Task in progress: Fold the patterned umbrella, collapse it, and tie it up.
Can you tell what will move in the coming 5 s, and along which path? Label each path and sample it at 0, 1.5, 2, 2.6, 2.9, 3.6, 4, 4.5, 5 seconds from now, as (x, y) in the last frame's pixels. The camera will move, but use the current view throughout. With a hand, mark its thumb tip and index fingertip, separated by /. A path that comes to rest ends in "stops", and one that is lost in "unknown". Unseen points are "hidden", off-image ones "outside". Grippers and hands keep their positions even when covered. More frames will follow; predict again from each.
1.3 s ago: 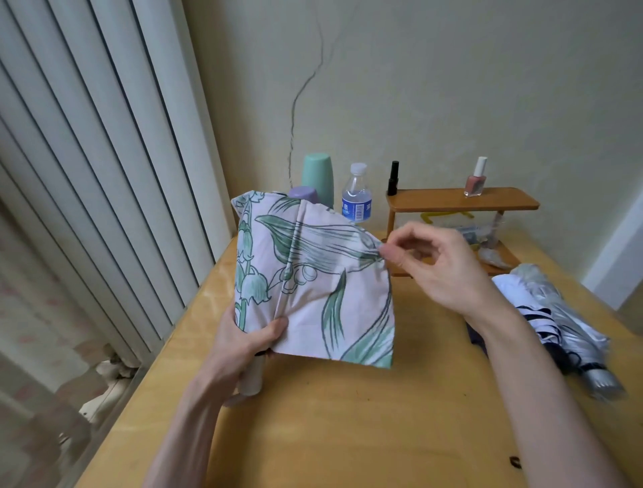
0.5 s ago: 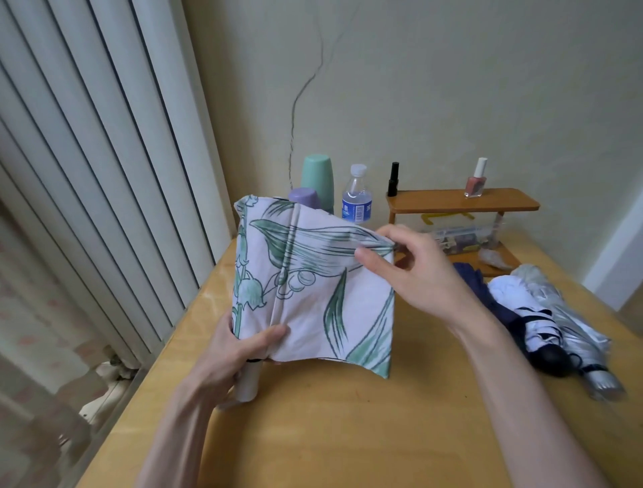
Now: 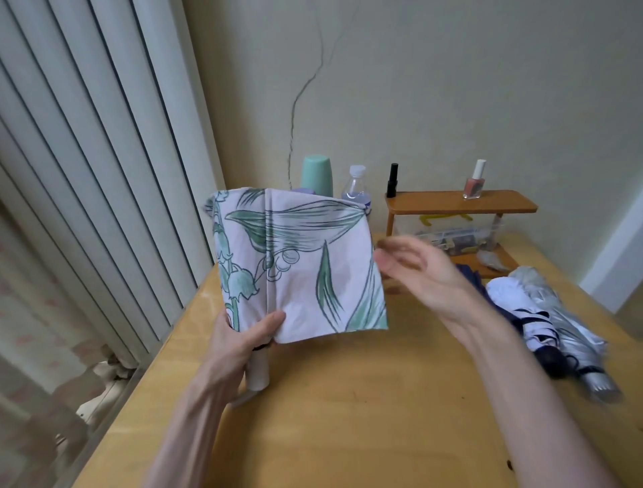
white umbrella with green floral pattern: (284, 268) (269, 250) (275, 253) (313, 249) (313, 260) (328, 290) (321, 276) (320, 262) (322, 268)
left hand: (284, 322)/(268, 306) (282, 294)/(270, 287) (288, 294)/(272, 286) (317, 290)/(293, 277) (320, 309)/(298, 298) (308, 330)/(289, 291) (305, 322)/(288, 298) (316, 313)/(287, 281) (318, 342)/(320, 299)
right hand: (370, 260)/(377, 252) (352, 281)/(354, 274) (360, 265)/(375, 246) (437, 282)/(436, 276) (390, 326)/(401, 242) (423, 297)/(427, 298) (435, 268)/(430, 256) (417, 239)/(417, 227) (377, 211)/(373, 230)

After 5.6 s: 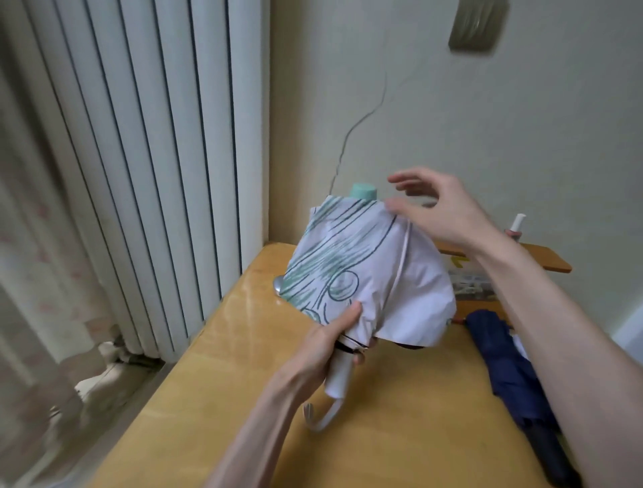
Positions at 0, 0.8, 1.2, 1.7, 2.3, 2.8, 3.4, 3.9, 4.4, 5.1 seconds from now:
white umbrella with green floral pattern: (360, 277) (382, 283) (403, 287) (348, 275) (352, 277) (335, 272) (333, 270) (362, 306) (355, 297) (353, 297)
left hand: (369, 307)/(373, 328) (352, 289)/(347, 296) (413, 332)/(359, 254) (360, 309)/(348, 308) (348, 307)/(335, 300) (340, 297)/(313, 288) (315, 285)/(306, 291) (356, 352)/(331, 294) (347, 338)/(318, 304) (353, 336)/(322, 294)
right hand: (381, 205)/(382, 191) (376, 230)/(391, 211) (375, 219)/(394, 221) (380, 244)/(385, 189) (455, 301)/(453, 280) (422, 301)/(423, 276) (422, 312)/(424, 294) (384, 303)/(376, 282) (426, 285)/(410, 308) (406, 304)/(394, 298)

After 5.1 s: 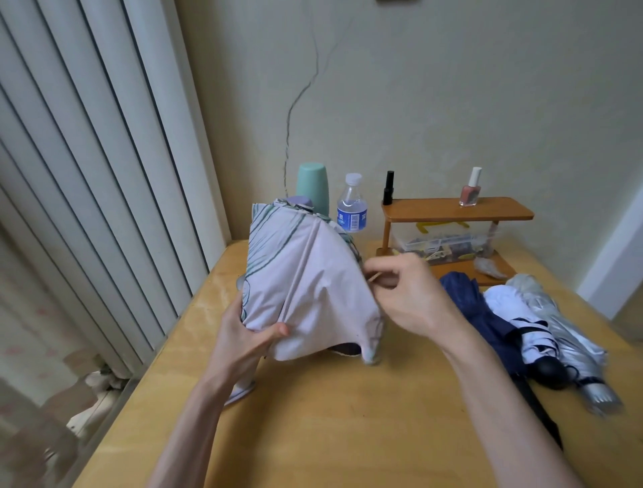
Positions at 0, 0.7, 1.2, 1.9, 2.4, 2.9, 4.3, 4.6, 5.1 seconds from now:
white umbrella with green floral pattern: (304, 287) (308, 301) (285, 261) (284, 262) (274, 261) (269, 261) (271, 264) (265, 264) (291, 283)
left hand: (306, 329)/(275, 288) (285, 335)/(274, 305) (280, 284)/(269, 288) (322, 304)/(306, 283) (302, 303)/(276, 288) (275, 283)/(250, 274) (282, 296)/(256, 281) (276, 297)/(246, 280) (288, 324)/(260, 284)
right hand: (361, 283)/(346, 280) (371, 270)/(367, 269) (351, 318)/(351, 243) (310, 287)/(294, 293) (339, 277)/(349, 287) (340, 299)/(339, 257) (369, 270)/(376, 254) (363, 311)/(345, 256) (338, 273)/(336, 265)

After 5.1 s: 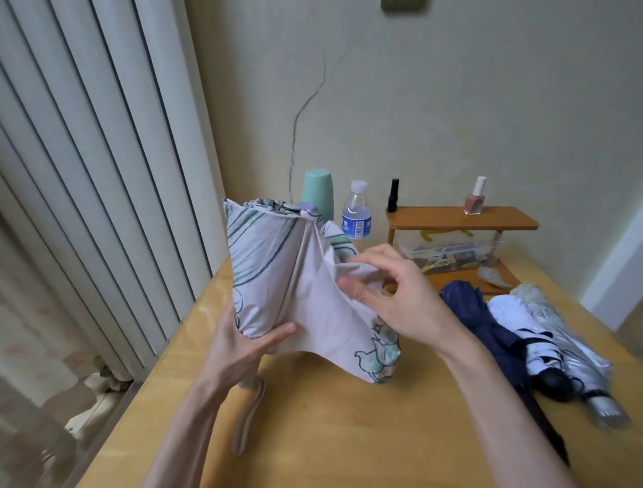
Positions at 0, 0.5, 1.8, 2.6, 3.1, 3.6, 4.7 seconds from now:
white umbrella with green floral pattern: (296, 289) (279, 290) (286, 284) (289, 280) (295, 286) (293, 282) (301, 290)
left hand: (292, 330)/(265, 289) (277, 335)/(249, 304) (274, 329)/(250, 291) (292, 327)/(257, 286) (293, 330)/(260, 284) (292, 333)/(262, 284) (294, 337)/(267, 288)
right hand: (345, 281)/(342, 273) (389, 281)/(388, 272) (362, 273)/(365, 274) (353, 279)/(346, 259) (355, 286)/(366, 280) (351, 303)/(362, 301) (370, 289)/(376, 293)

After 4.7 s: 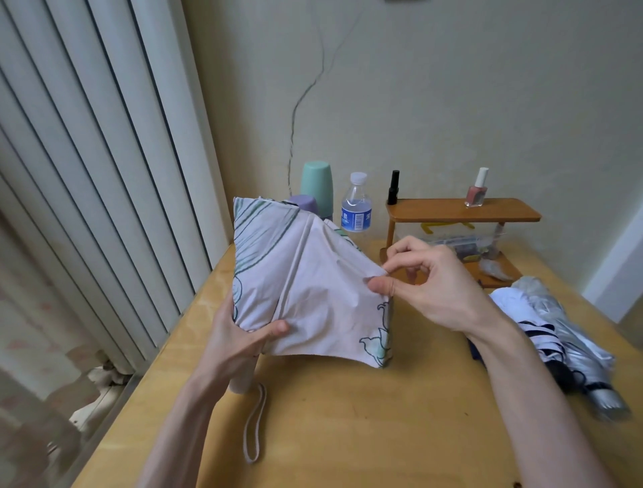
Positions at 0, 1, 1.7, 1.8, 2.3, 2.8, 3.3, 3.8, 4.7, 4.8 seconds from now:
white umbrella with green floral pattern: (299, 284) (285, 261) (302, 278) (299, 277) (309, 277) (326, 268) (322, 283) (315, 283) (305, 281) (303, 282)
left hand: (292, 331)/(265, 281) (285, 300)/(258, 276) (347, 326)/(333, 311) (336, 314)/(327, 304) (289, 329)/(267, 333) (259, 263)/(186, 232) (340, 334)/(303, 270) (327, 323)/(288, 262) (316, 320)/(274, 270) (315, 319)/(273, 268)
right hand: (368, 282)/(375, 286) (368, 261)/(368, 238) (270, 237)/(259, 247) (279, 257)/(251, 251) (288, 222)/(308, 194) (312, 210)/(330, 201) (288, 225)/(307, 218) (261, 233)/(295, 232) (270, 252)/(277, 245) (267, 257)/(275, 244)

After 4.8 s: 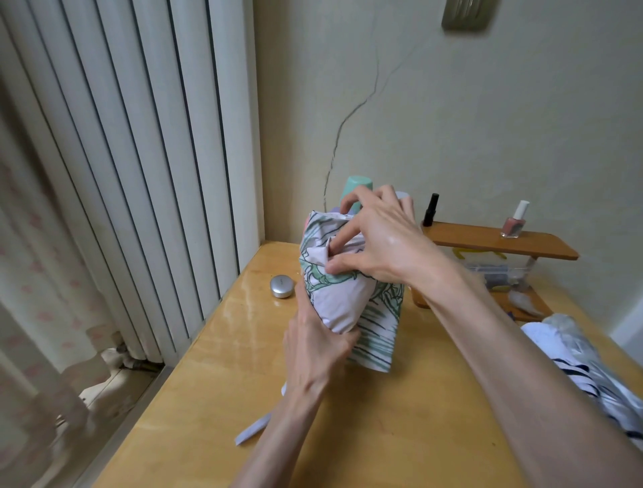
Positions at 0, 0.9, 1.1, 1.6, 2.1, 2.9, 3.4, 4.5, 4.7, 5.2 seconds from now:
white umbrella with green floral pattern: (348, 292) (347, 287) (346, 286) (357, 291) (334, 280) (322, 272) (320, 276) (347, 311) (349, 313) (342, 316)
left hand: (353, 329)/(315, 275) (357, 330)/(313, 274) (357, 329)/(312, 274) (364, 334)/(306, 255) (347, 304)/(329, 283) (325, 294)/(319, 285) (322, 306)/(308, 290) (322, 350)/(314, 299) (322, 353)/(317, 302) (310, 345)/(302, 295)
right hand: (319, 264)/(327, 253) (309, 227)/(322, 223) (318, 199)/(327, 205) (328, 200)/(336, 205) (366, 297)/(380, 234) (394, 286)/(408, 295) (395, 297)/(401, 274) (395, 297)/(391, 272) (383, 315)/(381, 292) (410, 319)/(428, 323)

